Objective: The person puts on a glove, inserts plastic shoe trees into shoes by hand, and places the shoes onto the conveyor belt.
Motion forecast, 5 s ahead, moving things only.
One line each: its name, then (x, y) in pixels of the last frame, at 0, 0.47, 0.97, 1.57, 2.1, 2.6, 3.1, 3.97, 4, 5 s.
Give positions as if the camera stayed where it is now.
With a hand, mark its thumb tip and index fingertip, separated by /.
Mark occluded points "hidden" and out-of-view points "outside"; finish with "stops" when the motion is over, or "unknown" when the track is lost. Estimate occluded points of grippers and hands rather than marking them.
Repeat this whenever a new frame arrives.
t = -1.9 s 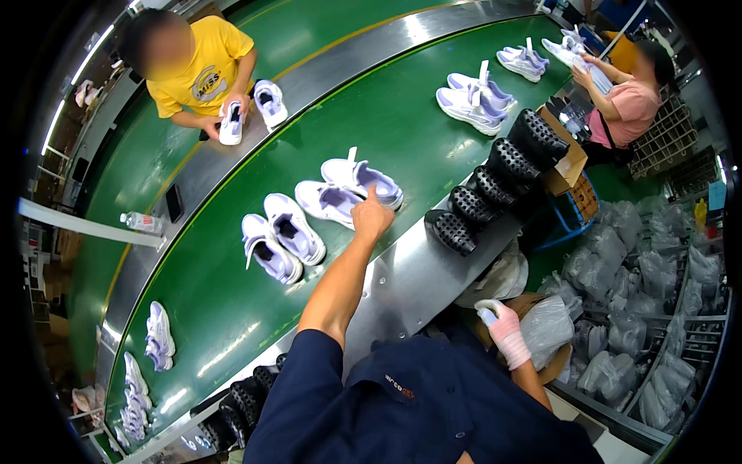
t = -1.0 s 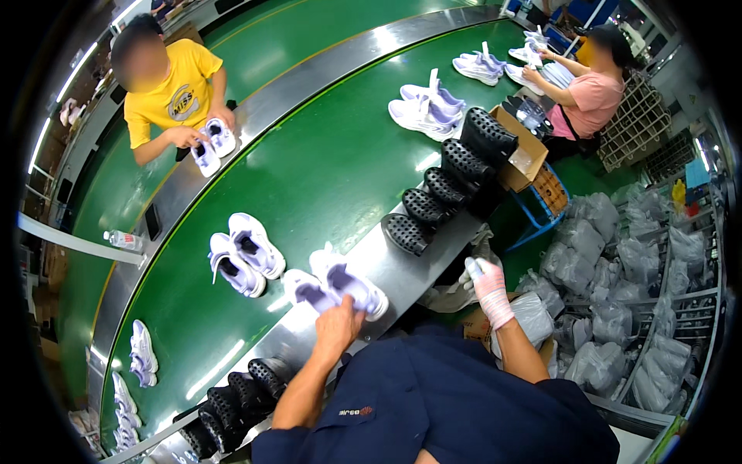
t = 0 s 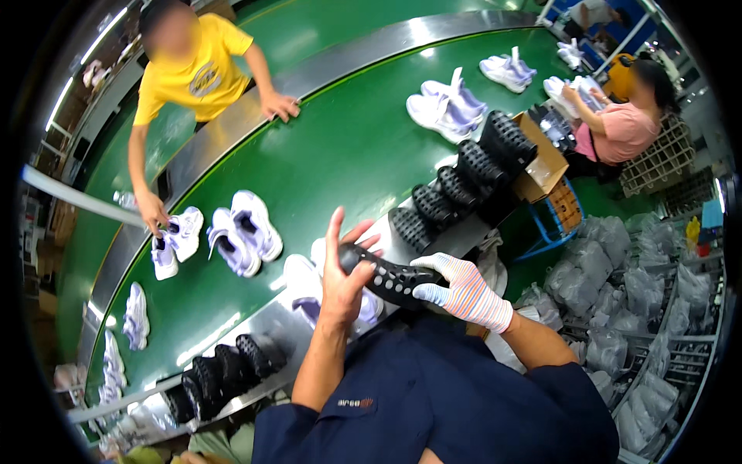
white and lavender sneaker: (364, 302) (364, 302) (344, 283) (348, 260) (358, 259) (362, 271) (365, 266) (346, 277) stops
black perforated plastic shoe tree: (391, 277) (377, 289) (377, 285) (384, 266) (378, 274) (377, 277) (381, 280) hidden hidden hidden
black perforated plastic shoe tree: hidden (195, 394) (195, 394) (195, 394) (195, 394) (195, 394) (195, 394) (195, 394) (195, 397) (312, 329)
left hand: (371, 265)/(338, 215) (371, 274)/(365, 243) (369, 265)/(359, 266) (380, 259)/(372, 261) (342, 231)/(346, 230) (353, 283)/(335, 259) (374, 289)/(352, 279) (209, 419)/(197, 417) (209, 419)/(195, 419) (272, 327)/(261, 312)
right hand: (415, 292)/(419, 262) (391, 306)/(404, 304) (386, 291)/(402, 291) (378, 285)/(383, 274) (379, 287)/(379, 289) (395, 285)/(402, 267) (391, 273)/(393, 269) (388, 274)/(387, 277) (384, 275)/(384, 278) (311, 322)/(299, 320)

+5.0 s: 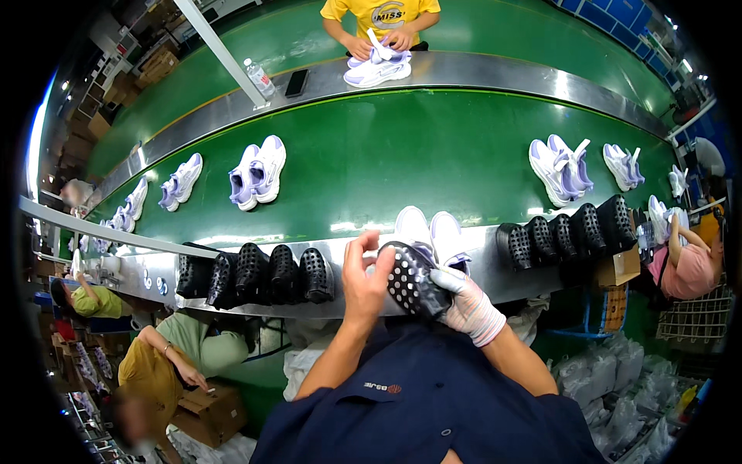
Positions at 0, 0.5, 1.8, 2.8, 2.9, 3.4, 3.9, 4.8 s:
white and lavender sneaker: (412, 229) (412, 229) (413, 258) (415, 264) (413, 264) (408, 260) (419, 263) (421, 142)
white and lavender sneaker: (449, 240) (449, 240) (449, 240) (449, 240) (449, 240) (449, 240) (462, 259) (454, 149)
black perforated plastic shoe tree: (412, 280) (421, 282) (426, 276) (416, 277) (416, 277) (416, 275) (420, 228) (423, 145)
left hand: (394, 256)/(383, 237) (400, 229)/(407, 242) (420, 257)/(418, 250) (392, 251)/(383, 227) (397, 279)/(384, 248) (406, 285)/(389, 255) (426, 317)/(431, 291) (441, 185)/(438, 164)
right hand: (434, 271)/(415, 264) (431, 297)/(440, 284) (433, 289)/(437, 282) (433, 289)/(442, 282) (424, 291)/(437, 278) (427, 280)/(433, 276) (479, 278)/(492, 268) (475, 286)/(475, 279)

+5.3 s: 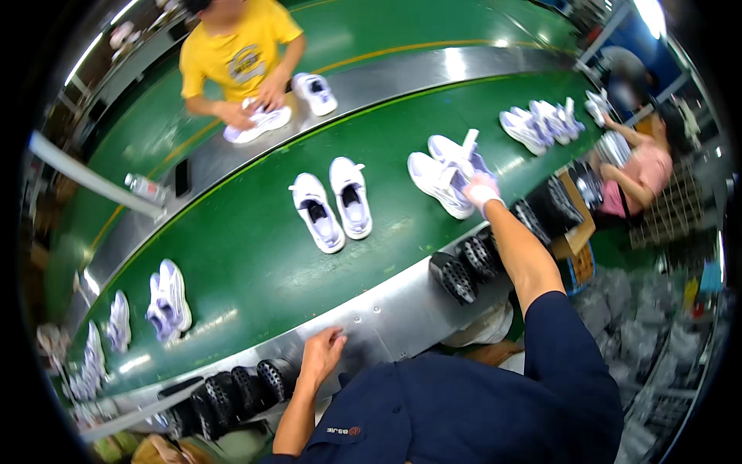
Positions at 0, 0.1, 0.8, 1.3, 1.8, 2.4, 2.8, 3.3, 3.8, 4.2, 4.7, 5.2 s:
white and lavender sneaker: (439, 184) (443, 184) (389, 179) (351, 329) (367, 334) stops
white and lavender sneaker: (460, 162) (467, 162) (430, 168) (376, 298) (377, 307) (392, 314) (418, 324) (418, 324) (418, 324) (418, 324) (394, 307) (402, 298)
black perforated plastic shoe tree: hidden hidden hidden (530, 222) (530, 222) (530, 222) (532, 218) (471, 303) (446, 310) (442, 314) (411, 322) (407, 303)
left hand: (346, 336)/(341, 326) (339, 351)/(336, 343) (365, 313)/(349, 291) (355, 339)/(335, 319) (368, 288)/(356, 282) (375, 298)/(361, 274) (385, 312)/(385, 300) (462, 329)/(424, 262) (456, 307)/(436, 262) (449, 316)/(431, 274) (396, 289)/(386, 280) (407, 284)/(400, 278)
right hand: (469, 188)/(475, 186) (472, 188)/(481, 177) (427, 184)/(433, 184) (378, 331)/(384, 323) (393, 321)/(397, 310) (455, 304)/(464, 289) (535, 240)/(554, 227) (501, 321)/(508, 297) (457, 332)/(456, 337) (449, 338)/(453, 342) (429, 332)/(439, 332) (412, 319)/(414, 308)

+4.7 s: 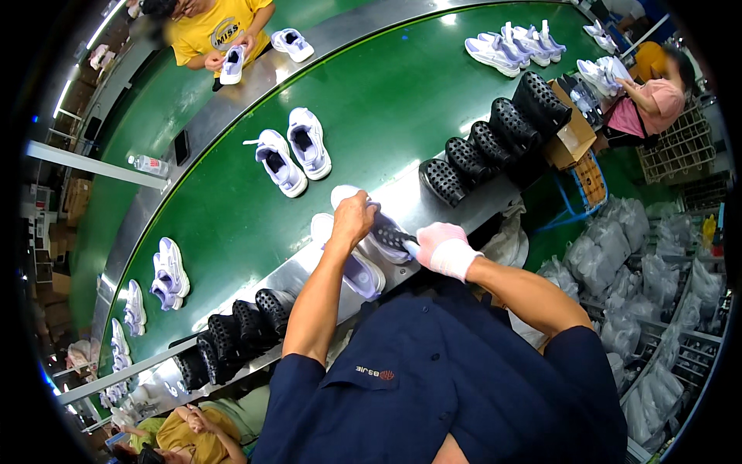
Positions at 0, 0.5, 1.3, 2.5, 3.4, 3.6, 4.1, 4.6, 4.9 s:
white and lavender sneaker: (373, 225) (383, 216) (384, 207) (383, 207) (373, 224) stops
black perforated plastic shoe tree: (394, 239) (393, 225) (395, 222) (398, 219) hidden hidden hidden hidden hidden
black perforated plastic shoe tree: hidden hidden hidden (211, 356) (211, 356) (213, 357) (299, 240) (328, 262) (341, 262)
left hand: (375, 208)/(365, 201) (388, 203)/(382, 199) (361, 182)/(366, 181) (393, 230)/(370, 209) (225, 373)/(207, 379) (225, 379)/(208, 381) (312, 289)/(281, 282) (295, 240)/(301, 220) (316, 236)/(305, 229)
right hand: (413, 247)/(427, 248) (400, 241)/(402, 230) (396, 238)/(396, 237) (407, 221)/(411, 216) (411, 239)/(412, 240) (396, 249)/(397, 250) (303, 266)/(296, 255) (347, 258)/(347, 257) (348, 287)/(359, 261)

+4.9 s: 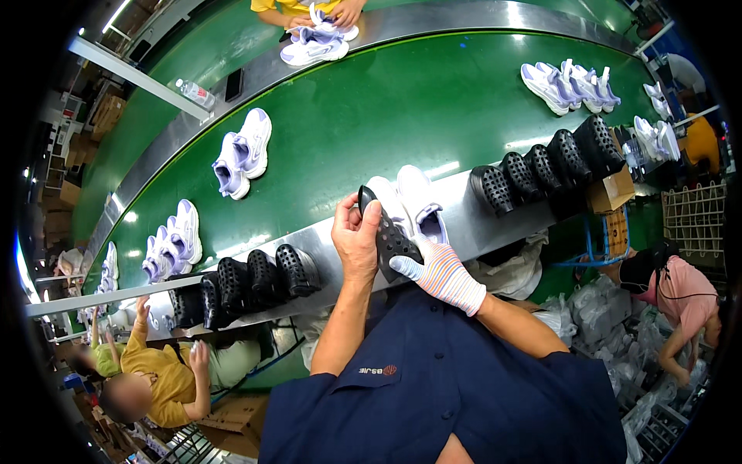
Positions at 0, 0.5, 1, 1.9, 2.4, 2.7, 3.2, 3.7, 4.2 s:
white and lavender sneaker: (391, 206) (387, 219) (377, 222) (380, 220) (379, 233) (381, 232) (377, 238) (375, 227) (375, 115)
white and lavender sneaker: (423, 205) (423, 205) (423, 205) (423, 205) (423, 205) (423, 205) (420, 211) (407, 220) (417, 116)
black perforated plastic shoe tree: hidden hidden hidden hidden hidden hidden hidden (408, 237) (406, 111)
black perforated plastic shoe tree: (387, 235) (417, 265) (396, 236) hidden hidden hidden hidden (379, 247) (380, 118)
left hand: (374, 203)/(362, 193) (383, 233)/(374, 206) (387, 231)/(380, 223) (360, 189)/(363, 190) (355, 204)/(349, 195) (391, 272)/(375, 251) (388, 281)/(375, 264) (414, 276)/(407, 259) (412, 149)/(402, 137)
right hand: (392, 261)/(405, 240) (428, 272)/(440, 271) (403, 249)/(407, 246) (391, 245)/(392, 240) (406, 247)/(408, 237) (398, 247)/(405, 245) (420, 243)/(432, 240) (427, 249)/(429, 238) (477, 277)/(475, 272)

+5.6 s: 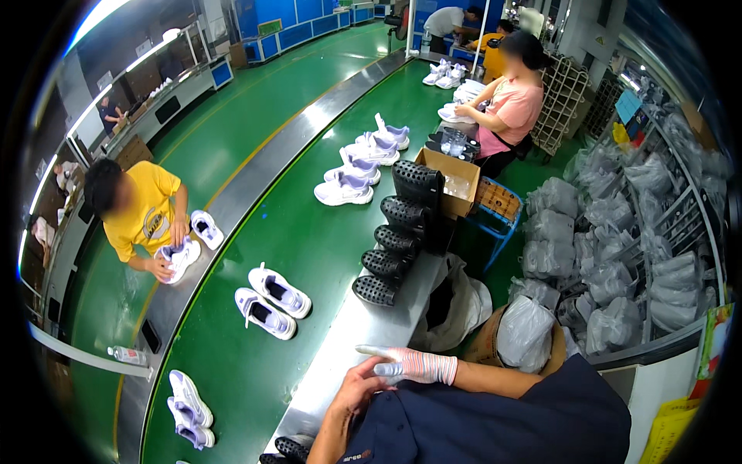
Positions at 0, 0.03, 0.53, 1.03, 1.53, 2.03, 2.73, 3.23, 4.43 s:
left hand: (387, 377)/(392, 356) (389, 374)/(393, 355) (414, 355)/(410, 351) (417, 355)/(411, 357) (418, 345)/(407, 353) (417, 343)/(406, 342) (422, 343)/(409, 345) (425, 347)/(409, 356) (390, 378)/(387, 384)
right hand: (375, 367)/(359, 348) (377, 364)/(361, 347) (405, 354)/(403, 323) (410, 360)/(400, 332) (413, 370)/(406, 347) (412, 372)/(414, 358) (403, 381)/(410, 374) (398, 381)/(403, 377) (346, 380)/(351, 382)

